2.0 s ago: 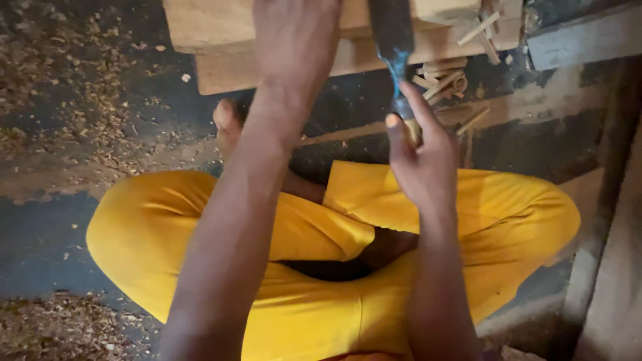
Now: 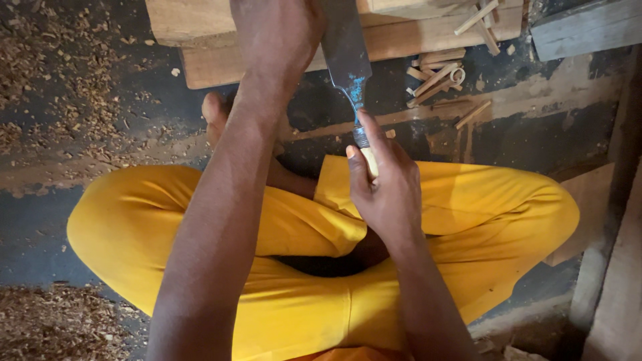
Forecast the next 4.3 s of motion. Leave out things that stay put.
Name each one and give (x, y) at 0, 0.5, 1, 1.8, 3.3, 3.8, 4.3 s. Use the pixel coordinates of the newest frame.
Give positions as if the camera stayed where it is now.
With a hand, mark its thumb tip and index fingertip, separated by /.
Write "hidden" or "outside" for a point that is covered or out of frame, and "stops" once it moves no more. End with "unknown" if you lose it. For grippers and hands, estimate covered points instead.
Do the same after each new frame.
wide chisel with wooden handle: (354, 86) (354, 84) (354, 84) (349, 7) (359, 83) (351, 44) outside
right hand: (352, 151)/(362, 109) (351, 149)/(361, 106) (350, 146)/(356, 104) (336, 76)/(339, 33) (358, 145)/(366, 106) (344, 110)/(345, 73) (329, 73)/(332, 41)

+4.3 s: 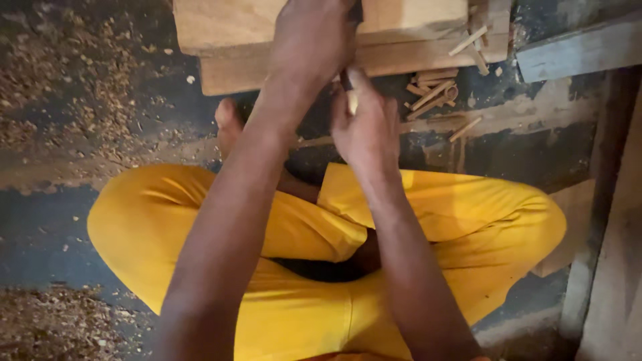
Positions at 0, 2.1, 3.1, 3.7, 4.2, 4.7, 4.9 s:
wide chisel with wooden handle: (354, 22) (361, 94) (395, 83) (381, 104) (366, 102) (365, 99) (364, 96)
left hand: (347, 20)/(348, 5) (326, 39)/(325, 19) (334, 14)/(343, 4) (333, 11)/(338, 4) unknown
right hand: (341, 89)/(345, 60) (360, 148)/(366, 113) (389, 140)/(402, 106) (374, 157)/(386, 124) (366, 157)/(375, 125) (365, 154)/(374, 121) (364, 151)/(372, 117)

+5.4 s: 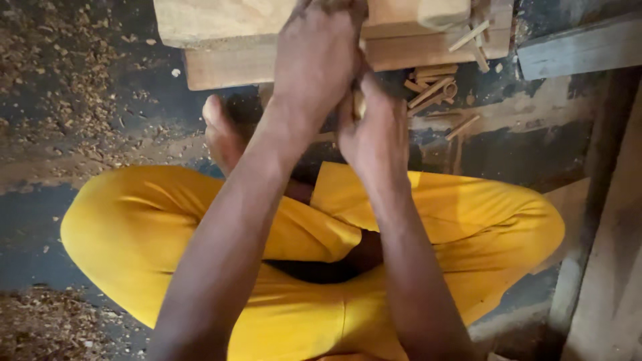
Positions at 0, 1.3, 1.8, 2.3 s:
wide chisel with wooden handle: (361, 42) (364, 90) (364, 93) (357, 54)
right hand: (347, 87)/(355, 60) (360, 144)/(370, 108) (361, 147)/(371, 111) (354, 116)/(359, 83)

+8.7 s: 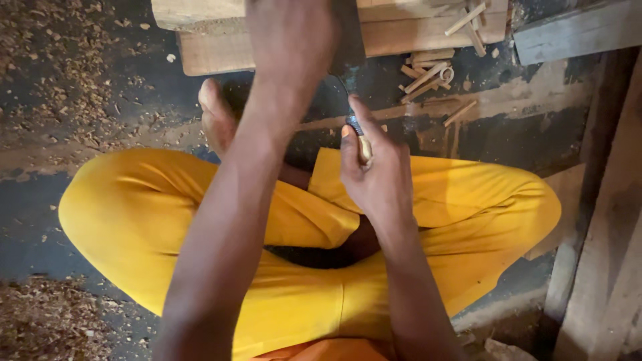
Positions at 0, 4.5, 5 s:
wide chisel with wooden handle: (347, 72) outside (383, 55)
right hand: (346, 131)/(354, 95) (336, 62)/(346, 21) (378, 110)/(391, 69)

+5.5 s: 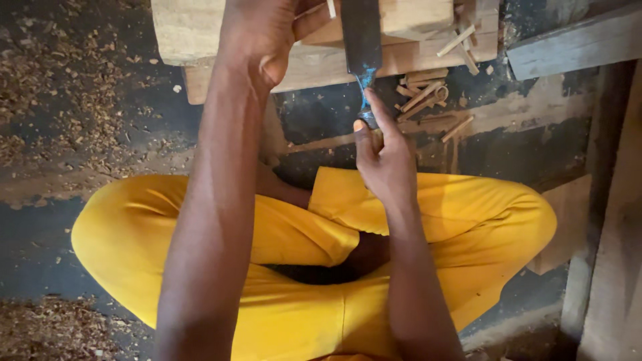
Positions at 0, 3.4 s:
wide chisel with wooden handle: (365, 74) (335, 98)
right hand: (359, 129)/(370, 90) (337, 155)/(347, 115)

